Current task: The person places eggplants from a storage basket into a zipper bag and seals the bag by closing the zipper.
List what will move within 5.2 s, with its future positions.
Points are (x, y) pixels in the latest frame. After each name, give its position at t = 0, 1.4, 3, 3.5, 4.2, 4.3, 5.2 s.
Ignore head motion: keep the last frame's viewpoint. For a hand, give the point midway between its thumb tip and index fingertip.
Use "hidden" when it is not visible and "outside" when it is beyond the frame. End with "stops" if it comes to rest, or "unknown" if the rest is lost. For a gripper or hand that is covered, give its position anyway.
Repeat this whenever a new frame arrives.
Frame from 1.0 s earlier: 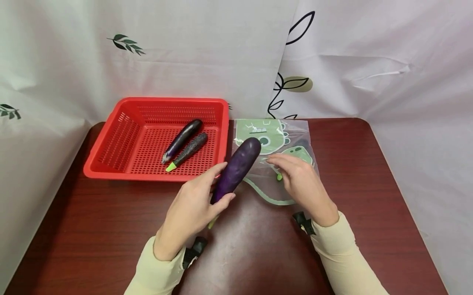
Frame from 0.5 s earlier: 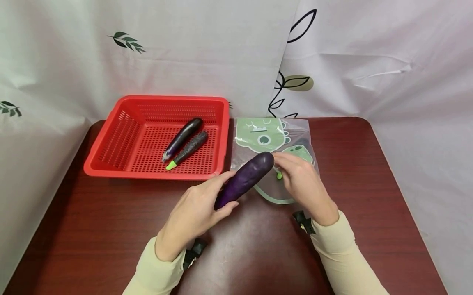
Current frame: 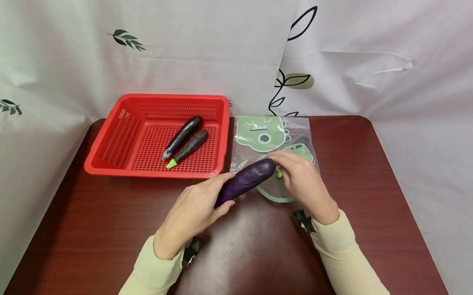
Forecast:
purple eggplant with pale stem: (239, 184) (240, 181) (251, 176) (256, 174) (263, 173) (264, 173) (271, 168)
left hand: (230, 191) (231, 186) (238, 179) (241, 177) (252, 175) (254, 176) (259, 176)

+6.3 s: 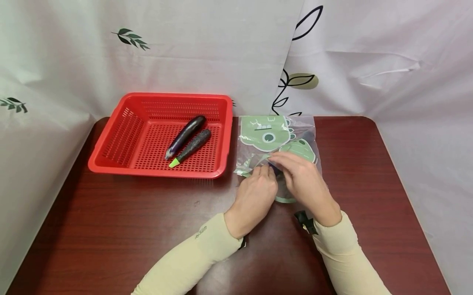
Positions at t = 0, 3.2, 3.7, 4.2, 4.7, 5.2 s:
left hand: (267, 171) (277, 170) (275, 172) (271, 180) (265, 184) (248, 173)

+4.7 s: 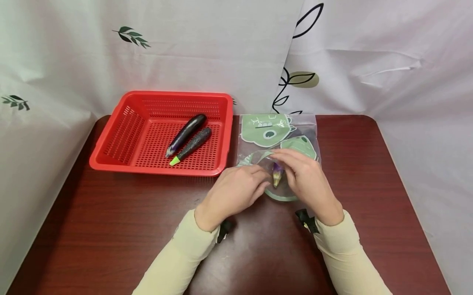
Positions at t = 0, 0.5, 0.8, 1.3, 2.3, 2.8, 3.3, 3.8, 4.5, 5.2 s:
left hand: (264, 183) (248, 171) (240, 165) (222, 154) (192, 131) (188, 128) (182, 121) (177, 115) (180, 125) (180, 131)

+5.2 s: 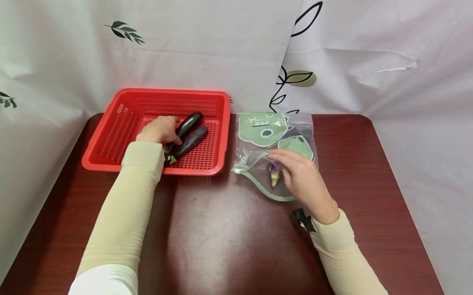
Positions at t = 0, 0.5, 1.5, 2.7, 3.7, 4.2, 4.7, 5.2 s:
glossy dark eggplant: (182, 132) (182, 132) (181, 133) (178, 127) (181, 124) (182, 127) (181, 137) (185, 146)
left hand: (175, 130) (174, 138) (172, 142) (169, 137) (172, 132) (171, 140) (174, 147) (177, 156)

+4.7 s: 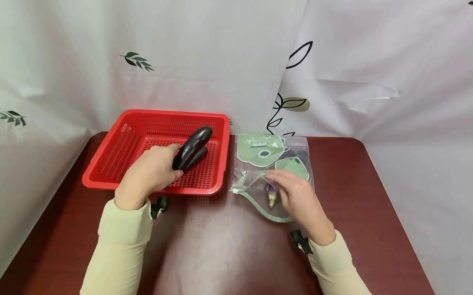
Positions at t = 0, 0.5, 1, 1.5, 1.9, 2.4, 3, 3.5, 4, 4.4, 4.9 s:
glossy dark eggplant: (185, 155) (189, 163) (196, 170) (210, 185) (222, 194) (230, 201) (236, 205) (236, 201) (239, 201) (240, 202) (245, 201)
left hand: (176, 163) (179, 173) (189, 178) (203, 194) (212, 202) (221, 208) (223, 220) (220, 218) (228, 218) (229, 219) (236, 215)

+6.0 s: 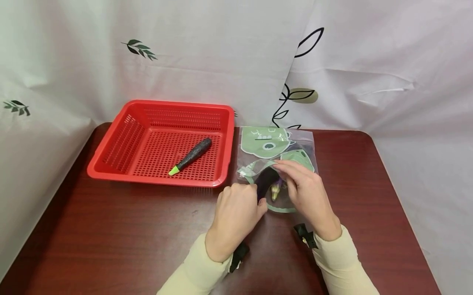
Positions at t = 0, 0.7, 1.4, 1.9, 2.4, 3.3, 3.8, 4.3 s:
glossy dark eggplant: (260, 186) (265, 179) (268, 172) (269, 170) (269, 166) stops
left hand: (254, 201) (262, 194) (266, 185) (265, 182) (269, 178) (271, 178) (272, 186) (269, 191)

